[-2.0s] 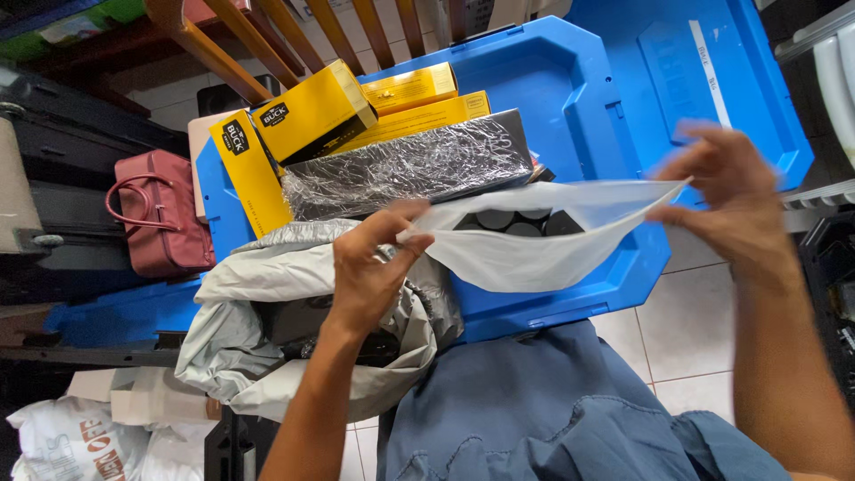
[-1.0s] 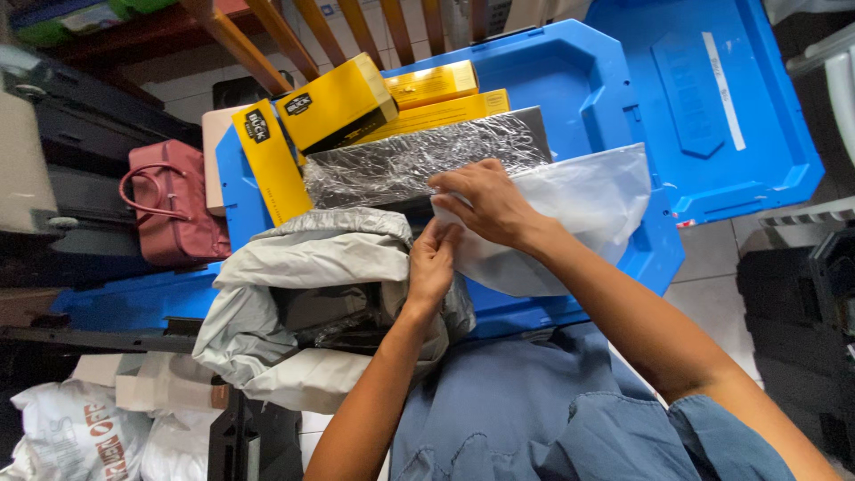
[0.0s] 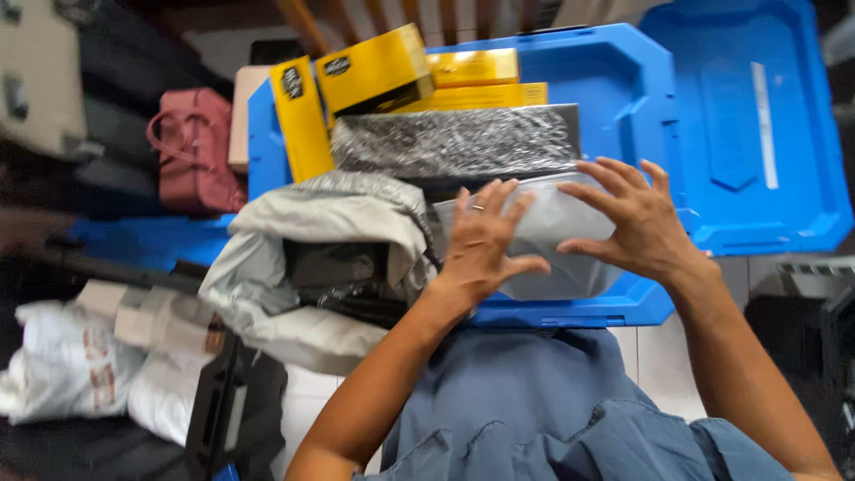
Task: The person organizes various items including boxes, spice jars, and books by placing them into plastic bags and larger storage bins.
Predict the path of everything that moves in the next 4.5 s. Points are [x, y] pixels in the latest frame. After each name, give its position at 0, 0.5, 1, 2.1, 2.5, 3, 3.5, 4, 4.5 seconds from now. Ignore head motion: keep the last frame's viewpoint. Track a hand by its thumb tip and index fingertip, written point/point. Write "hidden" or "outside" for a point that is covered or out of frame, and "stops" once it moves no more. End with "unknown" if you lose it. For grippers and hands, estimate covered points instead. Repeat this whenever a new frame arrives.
frosted zip bag of spice jars: [548, 238] [538, 226] [562, 223] stops
grey drawstring bag: [327, 270] [327, 270] [350, 272] [311, 282] [317, 280] [307, 281] [319, 282] [316, 271] [331, 279]
black plastic-wrapped case: [337, 267] [337, 267] [337, 267] [303, 287] [280, 290] [281, 258] [274, 279] [259, 270] [209, 267]
black plastic-wrapped case with label: hidden hidden hidden hidden hidden [256, 278] [256, 278] [256, 278] [350, 261]
left hand: [542, 264]/[523, 191] [411, 251]/[393, 235] [260, 287]/[254, 287] [227, 321]/[208, 266] [230, 327]/[208, 271] [220, 324]/[193, 280] [220, 307]/[197, 267] [231, 292]/[201, 238] [231, 301]/[219, 252]
right hand: [571, 245]/[573, 190] [558, 214]/[559, 173] [358, 291]/[331, 278] [309, 295]/[349, 261] [323, 318]/[349, 270] [364, 283]/[392, 222] [340, 284]/[353, 271] [318, 271]/[338, 257] [403, 286]/[403, 241]

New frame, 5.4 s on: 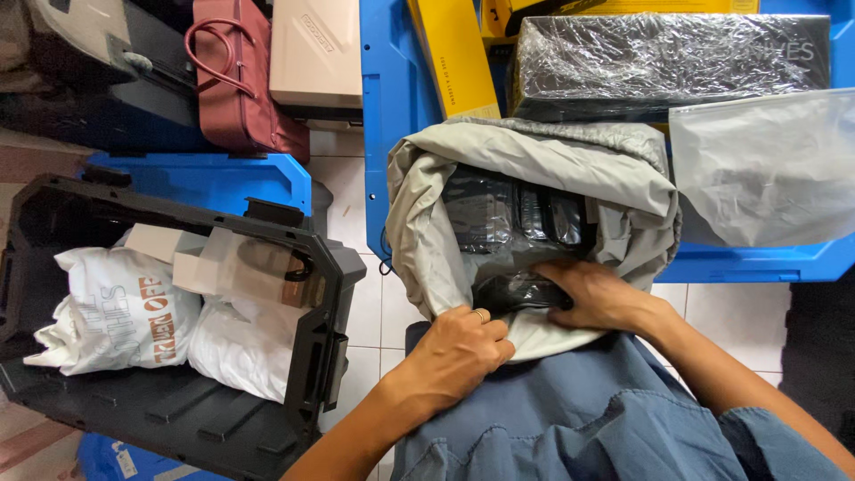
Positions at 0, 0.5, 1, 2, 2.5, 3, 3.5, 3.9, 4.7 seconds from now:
grey drawstring bag: [530, 238] [533, 241] [535, 212] [527, 222] [524, 226] [524, 231] [608, 222] [567, 219] [521, 192]
black plastic-wrapped case: [481, 211] [481, 211] [481, 211] [481, 211] [481, 211] [481, 211] [480, 193] [469, 202] hidden
black plastic-wrapped case with label: [524, 291] [584, 216] [580, 203] [584, 210] [584, 210] [584, 210] [617, 181] [582, 202] hidden
left hand: [495, 354]/[493, 354] [487, 354]/[499, 353] [531, 305]/[517, 265] [472, 260]/[486, 224] [489, 325]/[500, 310] [412, 233]/[404, 214] [332, 224]/[335, 170] [311, 226]/[318, 195] [390, 195]/[386, 175]
right hand: [546, 321]/[531, 270] [596, 198]/[598, 166] [592, 241]/[559, 164] [627, 229]/[625, 217] [567, 292]/[571, 278] [645, 213]/[670, 204] outside [823, 191]/[813, 162] [663, 171]/[657, 129]

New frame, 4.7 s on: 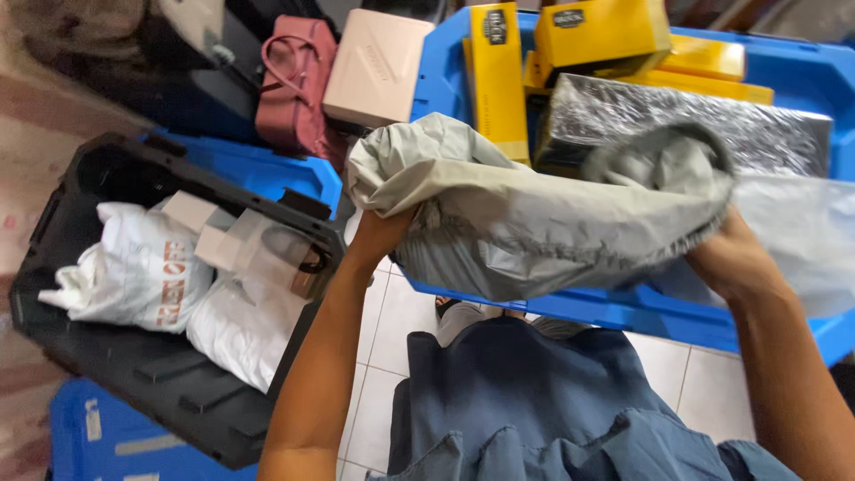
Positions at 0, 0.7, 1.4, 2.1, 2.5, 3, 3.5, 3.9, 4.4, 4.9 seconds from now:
grey drawstring bag: [534, 216] [506, 210] [500, 211] [508, 214] [512, 214] [514, 218] [507, 231] [517, 210] [504, 264] [502, 268]
left hand: [417, 198]/[417, 182] [395, 208]/[408, 216] [312, 175]/[291, 132] [399, 214]/[384, 182] [441, 183]/[434, 173] [457, 165]/[455, 163] [435, 194]/[418, 187] [408, 191]/[404, 162] [400, 268]/[400, 252] [351, 256]/[354, 241]
right hand: [664, 219]/[664, 183] [569, 176]/[580, 152] [634, 202]/[633, 182] [598, 219]/[606, 200] [607, 190]/[617, 196] [601, 200]/[625, 213] [607, 230]/[598, 231] [634, 204]/[639, 183] [621, 343]/[618, 303] [655, 337]/[651, 318]

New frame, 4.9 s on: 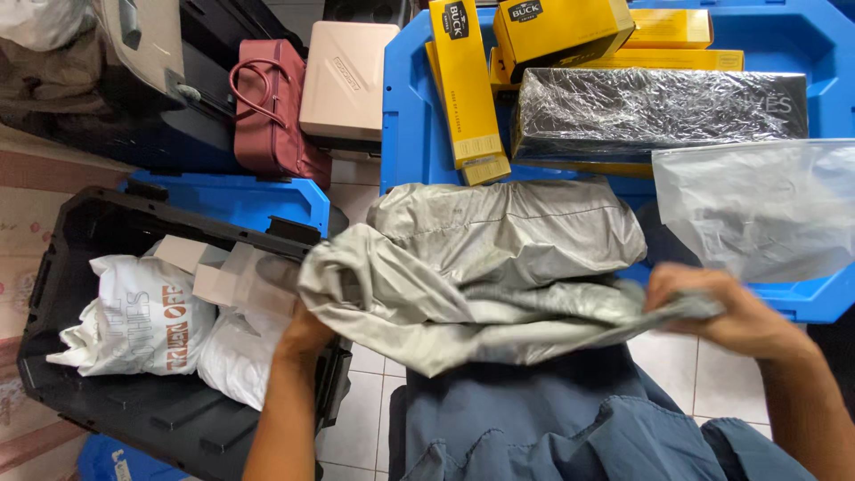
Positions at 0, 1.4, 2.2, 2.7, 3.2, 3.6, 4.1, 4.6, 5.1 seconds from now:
grey drawstring bag: [494, 274] [487, 235] [499, 251] [500, 238] [491, 243] [498, 250] [504, 241] stops
left hand: [343, 282]/[345, 265] [265, 163]/[254, 164] [243, 136]/[255, 141] [98, 163]/[135, 173] [224, 151]/[235, 157] [296, 139]/[310, 133] [326, 126]/[339, 127] [347, 110]/[353, 125] [345, 112]/[347, 127]
right hand: [655, 325]/[648, 305] [435, 221]/[426, 190] [269, 240]/[262, 157] [497, 211]/[509, 199] [470, 194]/[470, 165] [318, 187]/[318, 142] [340, 168]/[334, 131] [359, 166]/[362, 129] [391, 157]/[392, 132]

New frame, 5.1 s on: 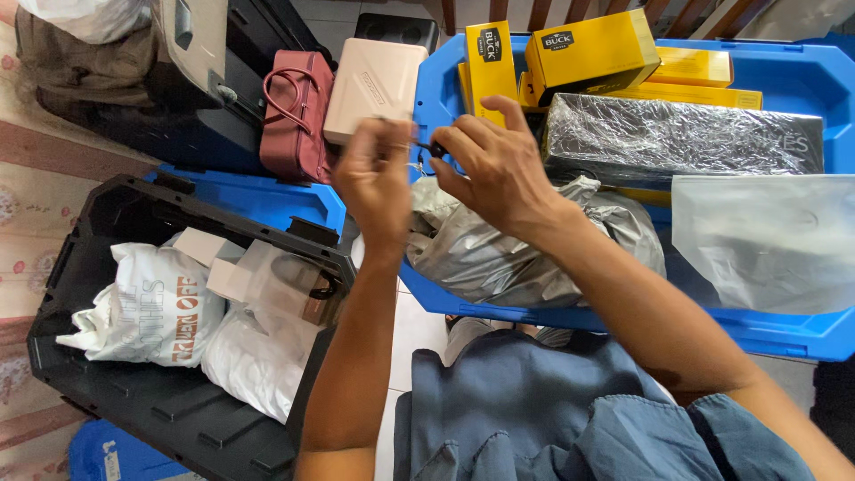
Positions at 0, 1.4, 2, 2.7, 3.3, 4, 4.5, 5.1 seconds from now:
grey drawstring bag: [534, 246] [520, 242] [515, 235] [540, 230] [584, 240] stops
frosted plastic pouch: [287, 283] [287, 283] [287, 283] [287, 283] [287, 283] [277, 281] [274, 318] [233, 314]
coiled black cable: [306, 278] [306, 278] [306, 278] [306, 278] [306, 278] [295, 278] [286, 299] [268, 305]
left hand: [397, 119]/[396, 134] [535, 221]/[502, 194] [516, 210]/[522, 200] [525, 209]/[508, 183] [293, 337]/[281, 335] [292, 312]/[298, 318] [308, 337]/[310, 343] [253, 321]/[260, 317]
right hand: [434, 164]/[438, 141] [559, 234]/[560, 235] [536, 228]/[539, 191] [530, 225]/[527, 207] [317, 322]/[305, 308] [317, 299]/[298, 267] [306, 309]/[291, 274] [277, 316]/[279, 300]

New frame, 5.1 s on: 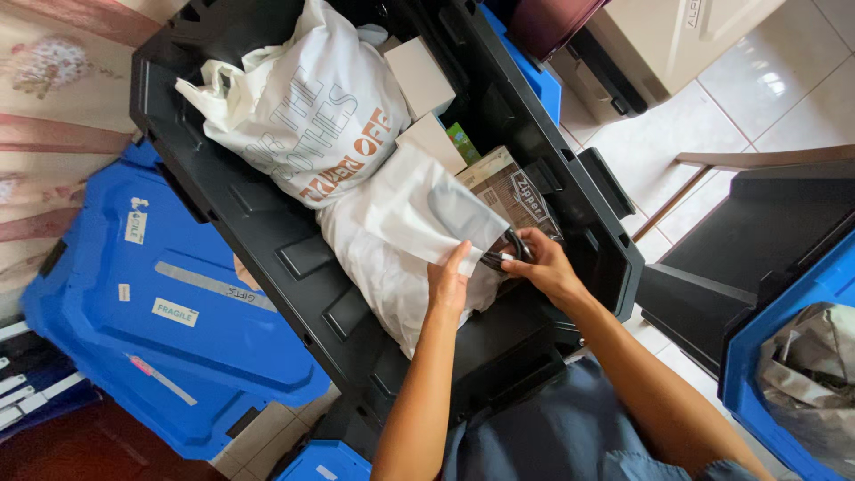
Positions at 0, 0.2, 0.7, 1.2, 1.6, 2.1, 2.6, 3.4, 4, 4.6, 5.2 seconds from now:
frosted plastic pouch: [434, 211] [434, 188] [579, 274] outside outside outside outside outside outside outside outside
coiled black cable: [481, 230] [500, 219] [652, 326] outside outside outside outside outside outside outside outside
left hand: [465, 244]/[461, 235] [462, 251]/[455, 238] [708, 390]/[656, 347] outside outside outside outside outside outside outside outside
right hand: [504, 263]/[510, 240] [532, 262]/[531, 239] [728, 400]/[752, 396] outside outside outside outside outside outside outside outside

